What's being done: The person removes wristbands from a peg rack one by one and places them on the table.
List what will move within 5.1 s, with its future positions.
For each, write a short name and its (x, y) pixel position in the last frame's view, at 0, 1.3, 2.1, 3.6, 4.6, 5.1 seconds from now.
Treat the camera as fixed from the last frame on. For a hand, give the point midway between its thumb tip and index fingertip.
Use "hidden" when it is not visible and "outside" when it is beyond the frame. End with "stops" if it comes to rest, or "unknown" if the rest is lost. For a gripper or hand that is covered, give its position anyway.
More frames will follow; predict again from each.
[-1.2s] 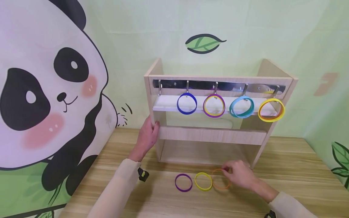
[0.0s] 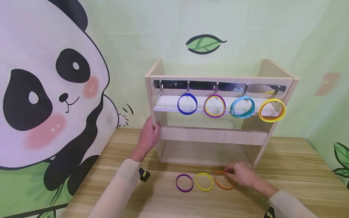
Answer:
right hand: (218, 170) (209, 147) (202, 124) (191, 105) (189, 99) (189, 99)

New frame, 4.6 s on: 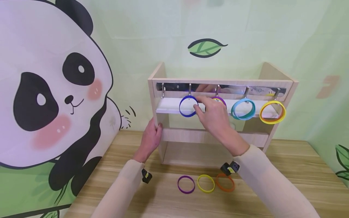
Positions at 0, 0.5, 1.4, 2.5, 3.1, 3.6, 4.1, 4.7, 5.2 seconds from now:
dark blue wristband: (189, 106) (188, 107) (191, 109) (213, 144) (226, 161) (233, 169) (237, 176) (243, 180) (244, 181)
right hand: (190, 101) (191, 101) (193, 101) (208, 132) (221, 149) (228, 158) (232, 165) (237, 168) (238, 170)

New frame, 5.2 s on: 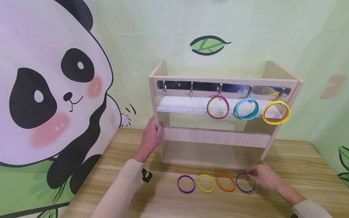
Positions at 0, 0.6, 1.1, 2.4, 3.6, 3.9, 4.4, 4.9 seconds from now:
right hand: (239, 170) (237, 171) (235, 167) (227, 140) (224, 107) (221, 104) (219, 102) (220, 100)

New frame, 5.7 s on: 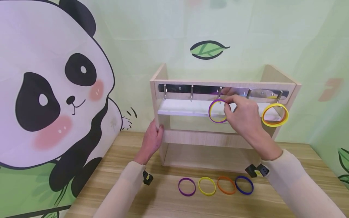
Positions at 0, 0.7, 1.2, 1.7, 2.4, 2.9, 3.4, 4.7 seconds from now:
purple wristband: (219, 111) (219, 112) (218, 113) (220, 118) (237, 144) (249, 158) (257, 167) (265, 183)
right hand: (220, 102) (218, 101) (218, 102) (220, 107) (234, 132) (244, 147) (250, 157) (256, 172)

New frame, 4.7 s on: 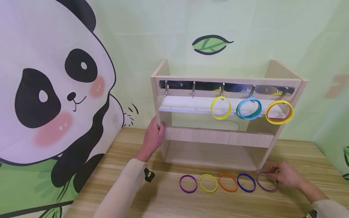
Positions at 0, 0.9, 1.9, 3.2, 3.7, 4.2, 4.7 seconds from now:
right hand: (258, 170) (250, 167) (236, 153) (227, 117) (224, 106) (220, 101) (218, 101)

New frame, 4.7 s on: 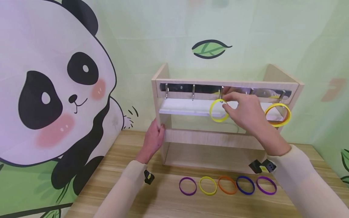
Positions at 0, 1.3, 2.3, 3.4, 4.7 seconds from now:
yellow wristband: (220, 111) (222, 113) (222, 123) (209, 172) (193, 205)
right hand: (217, 103) (218, 103) (217, 111) (204, 157) (188, 189)

